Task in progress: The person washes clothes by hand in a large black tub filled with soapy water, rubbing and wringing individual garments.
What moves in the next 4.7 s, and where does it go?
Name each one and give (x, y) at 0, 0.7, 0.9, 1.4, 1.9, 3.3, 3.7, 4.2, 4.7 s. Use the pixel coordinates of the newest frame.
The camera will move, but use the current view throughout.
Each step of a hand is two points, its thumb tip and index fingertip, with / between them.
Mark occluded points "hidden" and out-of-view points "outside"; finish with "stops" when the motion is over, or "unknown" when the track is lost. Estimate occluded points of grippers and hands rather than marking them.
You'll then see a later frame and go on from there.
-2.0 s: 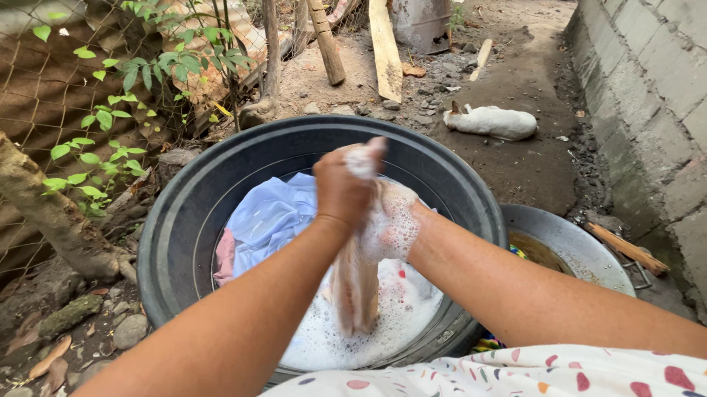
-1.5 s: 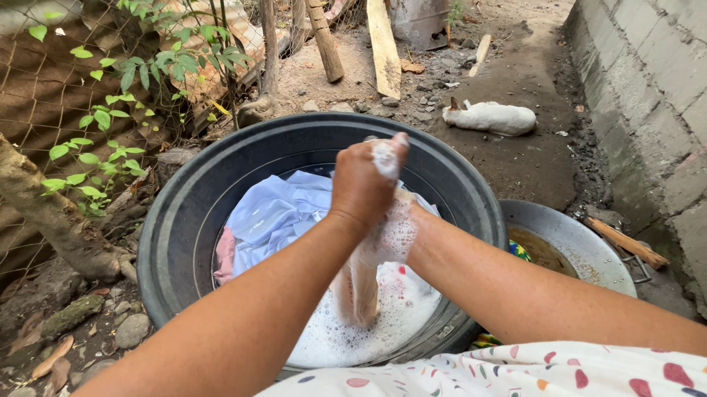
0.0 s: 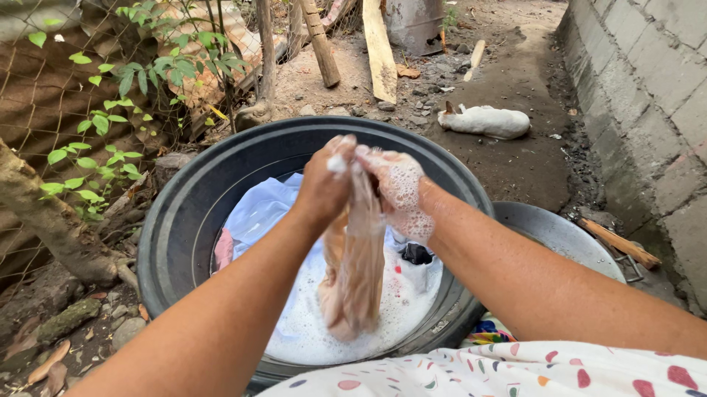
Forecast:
beige garment: (356, 245) (369, 218) (366, 240) (356, 278) (359, 275) (369, 215) (364, 269) (361, 272) (362, 279)
left hand: (350, 146)/(351, 156) (354, 176)/(336, 180) (402, 148)/(391, 159) (402, 144)/(391, 174) (407, 147)/(398, 173) (358, 181)/(349, 181) (407, 136)/(394, 163) (403, 150)/(395, 167) (407, 153)/(397, 171)
right hand: (362, 151)/(352, 157) (406, 129)/(374, 149) (392, 144)/(373, 160) (367, 167)/(350, 186) (380, 174)/(358, 184) (418, 128)/(393, 141) (368, 179)/(344, 183) (372, 178)/(351, 184) (356, 181)/(338, 192)

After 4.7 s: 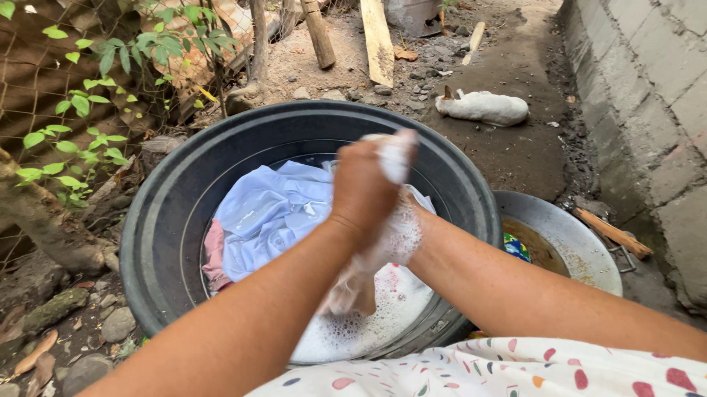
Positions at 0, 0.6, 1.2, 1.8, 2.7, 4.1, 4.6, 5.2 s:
beige garment: (359, 270) (329, 212) (374, 250) (361, 269) (357, 268) (382, 247) (361, 267) (358, 250)
left hand: (408, 142)/(397, 161) (320, 83)/(329, 94) (423, 154)/(420, 156) (415, 140)/(404, 156) (413, 131)/(405, 149) (433, 136)/(419, 151) (416, 149)/(404, 163) (376, 142)/(371, 153)
right hand: (354, 171)/(336, 181) (334, 189)/(339, 211) (403, 159)/(378, 161) (357, 163)/(334, 171) (359, 153)/(347, 168) (376, 157)/(354, 169) (376, 150)/(357, 161) (355, 157)/(343, 163)

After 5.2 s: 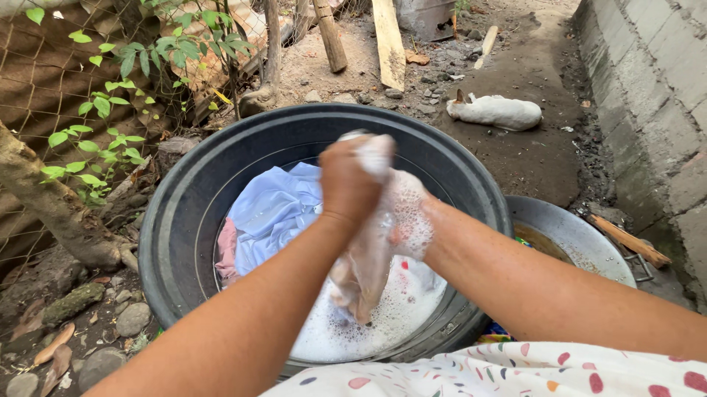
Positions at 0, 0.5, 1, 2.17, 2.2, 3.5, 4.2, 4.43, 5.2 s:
beige garment: (367, 251) (355, 225) (370, 218) (370, 269) (370, 277) (363, 227) (348, 266) (346, 268) (351, 229)
left hand: (387, 144)/(382, 154) (336, 100)/(342, 105) (375, 177)/(364, 170) (418, 150)/(411, 166) (428, 156)/(417, 171) (391, 147)/(397, 135) (382, 142)/(381, 159) (376, 146)/(376, 170) (343, 112)/(347, 112)
right hand: (366, 158)/(353, 164) (351, 178)/(342, 182) (425, 120)/(399, 135) (366, 160)/(347, 169) (368, 160)/(349, 169) (377, 146)/(360, 156) (351, 158)/(342, 166) (346, 156)/(334, 166) (349, 180)/(346, 192)

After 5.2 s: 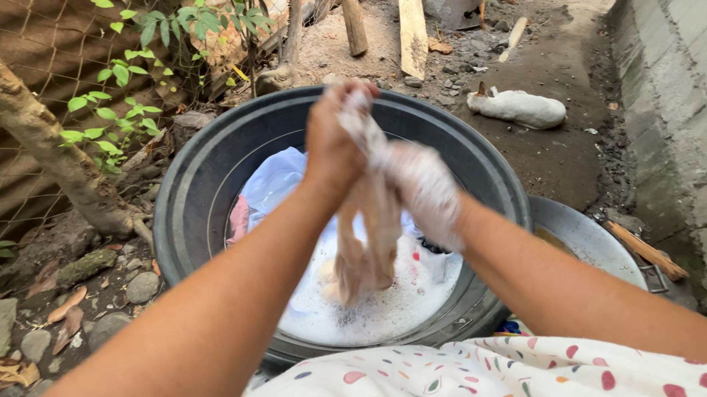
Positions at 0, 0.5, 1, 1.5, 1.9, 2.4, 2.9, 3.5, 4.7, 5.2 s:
beige garment: (368, 215) (400, 199) (362, 258) (374, 238) (358, 209) (393, 226) (370, 257) (386, 269) (381, 273) (383, 253)
left hand: (367, 93)/(371, 94) (388, 176)/(373, 169) (410, 128)/(400, 161) (359, 159)/(357, 164) (369, 84)/(370, 97) (414, 163)/(400, 153) (413, 139)/(403, 171) (433, 160)/(429, 174) (428, 163)/(418, 183) (384, 186)/(381, 196)
right hand: (369, 164)/(365, 177) (450, 105)/(428, 124) (401, 152)/(370, 166) (371, 160)/(360, 165) (368, 204)/(364, 215) (433, 142)/(398, 151) (389, 156)/(361, 168) (387, 157)/(362, 169) (380, 195)/(379, 204) (382, 199)/(375, 211)

